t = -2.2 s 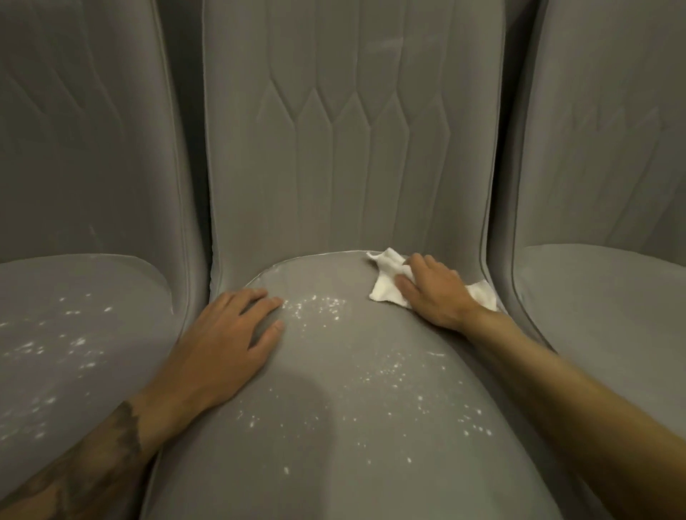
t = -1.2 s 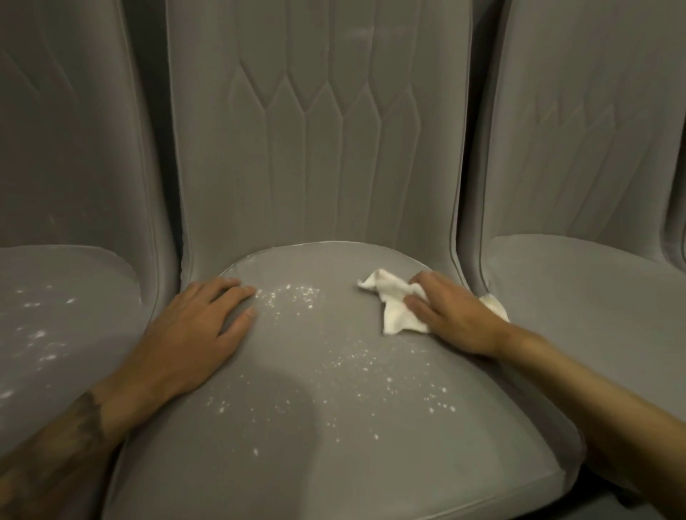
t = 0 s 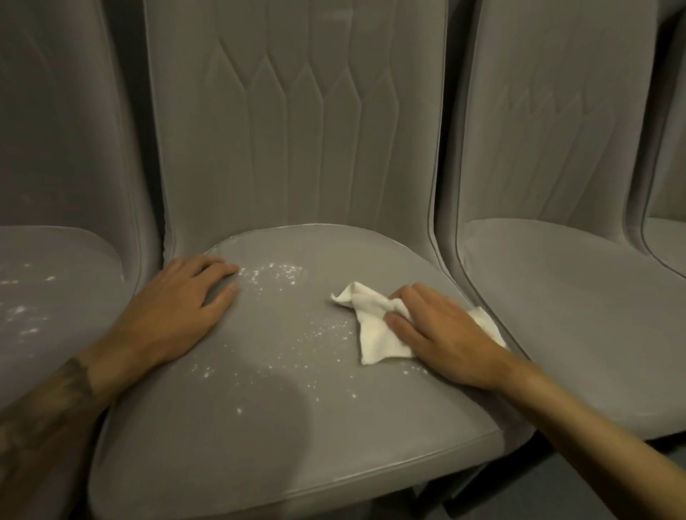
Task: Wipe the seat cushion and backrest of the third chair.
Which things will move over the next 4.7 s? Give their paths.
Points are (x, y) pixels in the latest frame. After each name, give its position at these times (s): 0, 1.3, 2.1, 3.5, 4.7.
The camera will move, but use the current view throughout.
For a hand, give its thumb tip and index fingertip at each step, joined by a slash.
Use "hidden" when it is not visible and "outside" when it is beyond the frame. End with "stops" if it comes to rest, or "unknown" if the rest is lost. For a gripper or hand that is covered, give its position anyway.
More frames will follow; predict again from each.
white cleaning cloth: (382, 323) (359, 381) (332, 365) (319, 251) (318, 240)
left hand: (232, 284)/(236, 267) (231, 286)/(235, 268) (233, 284)/(234, 271) (185, 295)/(189, 290) (184, 294)/(191, 286)
right hand: (389, 313)/(390, 312) (371, 366)/(370, 365) (341, 353)/(344, 345) (327, 246)/(336, 246) (324, 235)/(334, 235)

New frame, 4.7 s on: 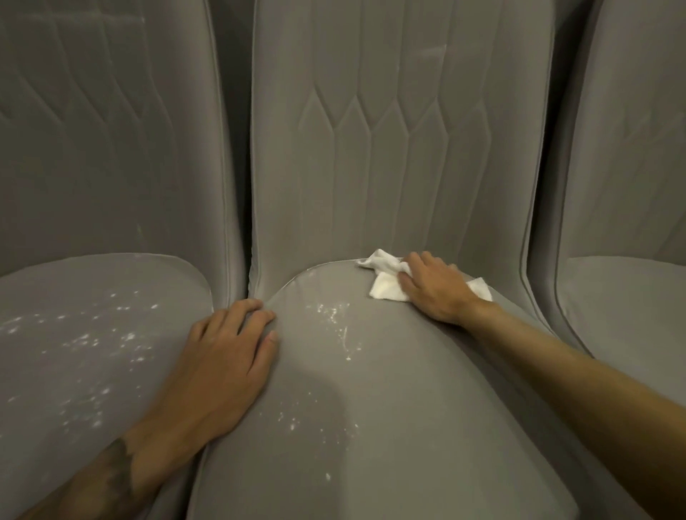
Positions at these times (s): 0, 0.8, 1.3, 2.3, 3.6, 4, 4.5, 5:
white cleaning cloth: (393, 277) (346, 288) (337, 294) (322, 306) (309, 399) (343, 411) (298, 489) outside
left hand: (270, 335)/(274, 322) (269, 335)/(275, 322) (269, 335)/(274, 322) (261, 338)/(271, 323) (260, 339)/(268, 326) (261, 331)/(263, 330) (218, 375)/(225, 360) (216, 376)/(225, 361)
right hand: (401, 272)/(410, 271) (356, 284)/(364, 284) (344, 286)/(351, 286) (328, 303)/(334, 302) (321, 393)/(334, 394) (357, 408)/(369, 404) (313, 485)/(321, 481) (284, 497)/(285, 476)

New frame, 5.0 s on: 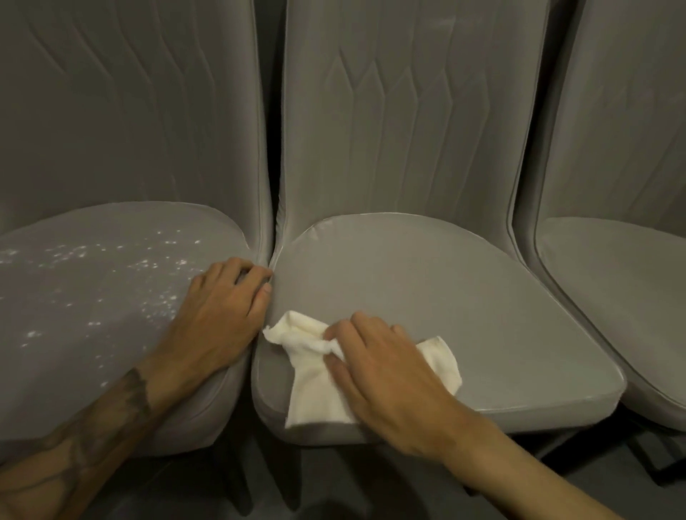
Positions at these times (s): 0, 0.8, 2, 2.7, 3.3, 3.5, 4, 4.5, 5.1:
white cleaning cloth: (319, 369) (318, 283) (331, 223) (308, 266) (278, 269) (284, 266) (290, 288) (277, 325) (298, 397)
left hand: (261, 288)/(265, 281) (259, 288)/(267, 280) (258, 287)/(269, 280) (257, 287)/(268, 281) (252, 287)/(259, 285) (252, 288)/(259, 286) (249, 290)/(253, 289) (251, 302)/(259, 286) (258, 286)/(259, 282)
right hand: (329, 351)/(326, 345) (325, 274)/(329, 273) (338, 218)/(342, 214) (311, 255)/(303, 248) (283, 260)/(282, 256) (291, 255)/(290, 249) (297, 277)/(296, 270) (282, 316)/(277, 308) (302, 386)/(295, 375)

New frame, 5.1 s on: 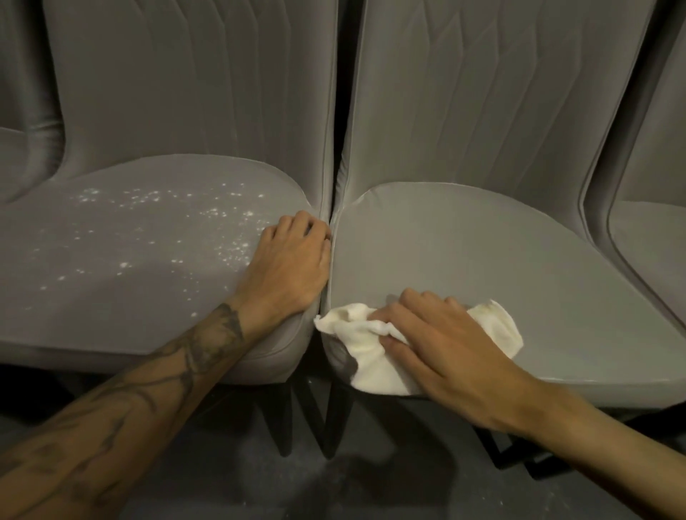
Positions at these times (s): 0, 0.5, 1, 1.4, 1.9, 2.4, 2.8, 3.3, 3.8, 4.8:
white cleaning cloth: (374, 345) (367, 352) (340, 350) (538, 375) (602, 374) (348, 321) (469, 231) (511, 209) (517, 209) (455, 187)
left hand: (326, 241)/(324, 238) (326, 244)/(324, 240) (326, 244)/(326, 240) (325, 244)/(326, 239) (323, 245)/(324, 238) (324, 247)/(323, 244) (334, 240)/(324, 243) (366, 214)/(353, 218) (369, 218)/(355, 221) (362, 221)/(355, 218)
right hand: (381, 334)/(369, 325) (368, 349)/(371, 342) (340, 350)/(347, 341) (549, 361)/(537, 362) (614, 357)/(597, 358) (349, 297)/(357, 293) (481, 219)/(492, 223) (534, 210)/(539, 210) (535, 211)/(538, 208) (471, 184)/(471, 182)

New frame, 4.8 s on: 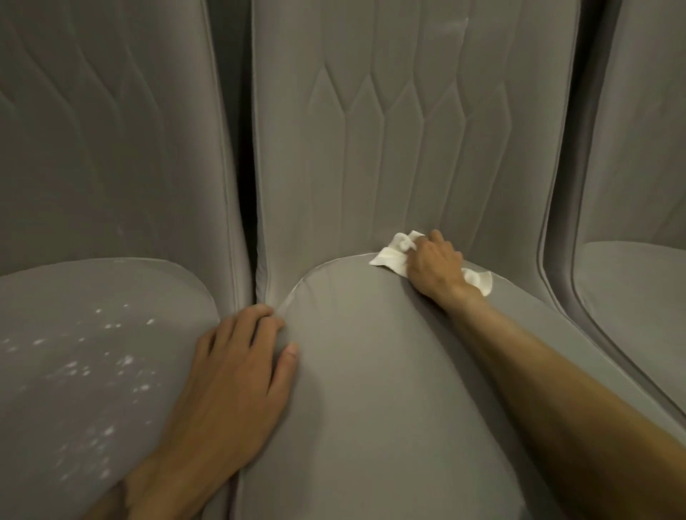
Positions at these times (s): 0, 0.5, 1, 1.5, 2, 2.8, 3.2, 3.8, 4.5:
white cleaning cloth: (403, 255) (374, 259) (363, 259) (350, 266) (349, 264) (306, 293) (299, 299) (292, 332) (268, 519)
left hand: (287, 349)/(282, 336) (284, 345)/(279, 343) (284, 346)/(281, 342) (281, 345)/(280, 340) (279, 346)/(282, 340) (249, 355)/(259, 339) (252, 353)/(262, 337) (239, 337)/(251, 336) (239, 338)/(249, 330)
right hand: (420, 253)/(420, 247) (387, 252)/(386, 245) (375, 254)/(371, 246) (365, 256)/(360, 251) (360, 253)/(356, 248) (314, 276)/(310, 276) (304, 288)/(298, 286) (301, 314)/(293, 315) (267, 501)/(249, 482)

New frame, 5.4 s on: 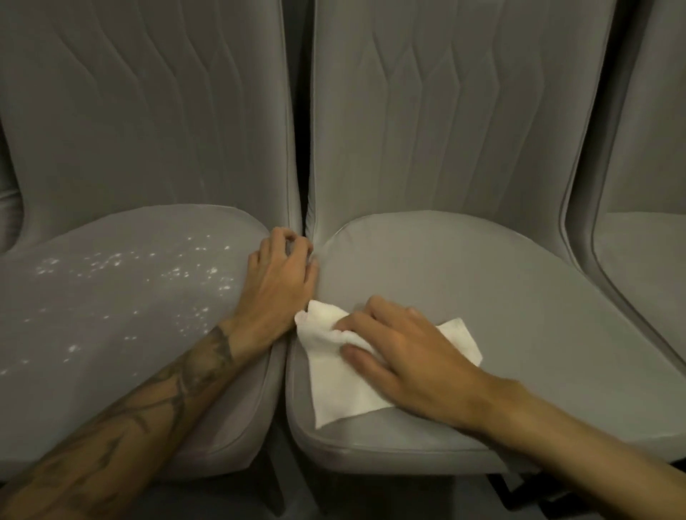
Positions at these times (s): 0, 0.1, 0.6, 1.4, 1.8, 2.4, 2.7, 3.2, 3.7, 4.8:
white cleaning cloth: (345, 365) (351, 344) (398, 236) (528, 28) outside outside (534, 22) (509, 109) (478, 191) outside
left hand: (312, 260)/(306, 255) (315, 259)/(310, 252) (324, 217)/(313, 186) (354, 63)/(347, 12) stops
right hand: (342, 346)/(332, 331) (355, 330)/(344, 316) (405, 228)/(406, 224) (542, 23)/(551, 10) outside outside (546, 22)/(564, 12) (521, 109)/(532, 96) (490, 194)/(485, 182) outside

